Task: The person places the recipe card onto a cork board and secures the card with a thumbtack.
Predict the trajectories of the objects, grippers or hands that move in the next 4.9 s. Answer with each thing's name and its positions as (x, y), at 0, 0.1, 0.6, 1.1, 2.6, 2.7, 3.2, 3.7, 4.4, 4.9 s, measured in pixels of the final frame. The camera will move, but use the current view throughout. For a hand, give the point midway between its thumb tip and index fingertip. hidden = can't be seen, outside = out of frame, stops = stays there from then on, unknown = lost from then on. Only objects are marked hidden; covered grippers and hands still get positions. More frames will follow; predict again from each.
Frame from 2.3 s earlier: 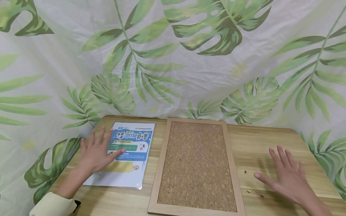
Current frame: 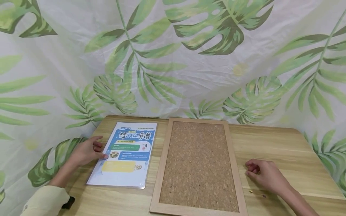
laminated recipe card: (125, 154) (125, 154) (127, 153) (130, 155) (136, 152) (136, 152) (134, 153) (127, 142) (149, 144) (167, 150)
dark thumbtack: (248, 170) (248, 170) (248, 171) (248, 170) (248, 171) (248, 171) (248, 171) (245, 166) (235, 159) (230, 157)
left hand: (100, 146) (100, 146) (102, 146) (106, 144) (111, 140) (111, 140) (108, 141) (98, 135) (119, 137) (136, 141)
right hand: (237, 169) (238, 169) (239, 170) (239, 171) (240, 171) (240, 172) (240, 171) (235, 166) (227, 156) (223, 155)

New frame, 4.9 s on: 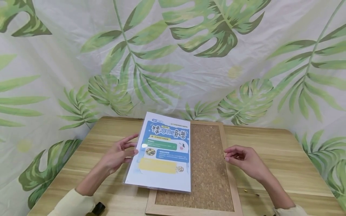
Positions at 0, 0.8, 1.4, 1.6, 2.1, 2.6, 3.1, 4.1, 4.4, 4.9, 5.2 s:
laminated recipe card: (163, 151) (181, 156) (189, 157) (191, 156) (193, 156) stops
dark thumbtack: (225, 157) (220, 155) (219, 154) (218, 153) (212, 145) (208, 140) (197, 136) (188, 132) (185, 130) (180, 130) (177, 129)
left hand: (132, 142) (151, 145) (159, 151) (160, 150) (162, 149) (163, 149) (163, 150) (163, 152) stops
right hand: (218, 155) (215, 153) (214, 152) (212, 150) (206, 144) (201, 138) (190, 135) (182, 130) (179, 129) (174, 128) (171, 128)

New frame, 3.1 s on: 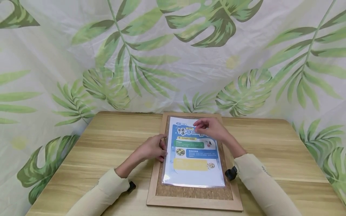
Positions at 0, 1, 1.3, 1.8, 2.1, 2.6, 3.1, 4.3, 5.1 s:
dark thumbtack: (195, 129) (187, 125) (184, 123) (178, 123) (175, 122) (174, 122) (172, 120) stops
right hand: (188, 128) (180, 124) (177, 122) (172, 122) (169, 122) (168, 121) (166, 119) stops

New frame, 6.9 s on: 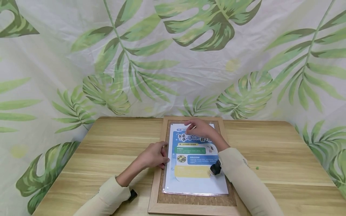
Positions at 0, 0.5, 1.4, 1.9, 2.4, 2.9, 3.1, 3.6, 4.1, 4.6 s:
right hand: (179, 128) (192, 132) (209, 141) (220, 146) (233, 149) (244, 156) (247, 161) (247, 164) (249, 166) (246, 164)

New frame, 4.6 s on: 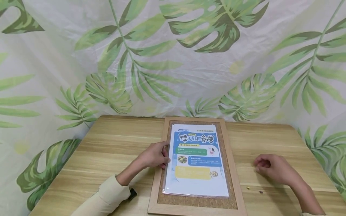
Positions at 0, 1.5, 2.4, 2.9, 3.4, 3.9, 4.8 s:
green thumbtack: (256, 167) (230, 142) (218, 134) (216, 132) (215, 129) (215, 126) (214, 125)
right hand: (247, 166) (222, 141) (210, 134) (208, 132) (207, 129) (207, 126) (206, 124)

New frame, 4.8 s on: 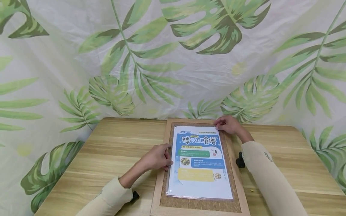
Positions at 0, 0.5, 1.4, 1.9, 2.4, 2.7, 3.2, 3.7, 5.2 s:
right hand: (209, 125) (209, 125) (209, 124) (212, 127) (218, 133) (222, 139) (228, 152) (235, 165) (240, 193)

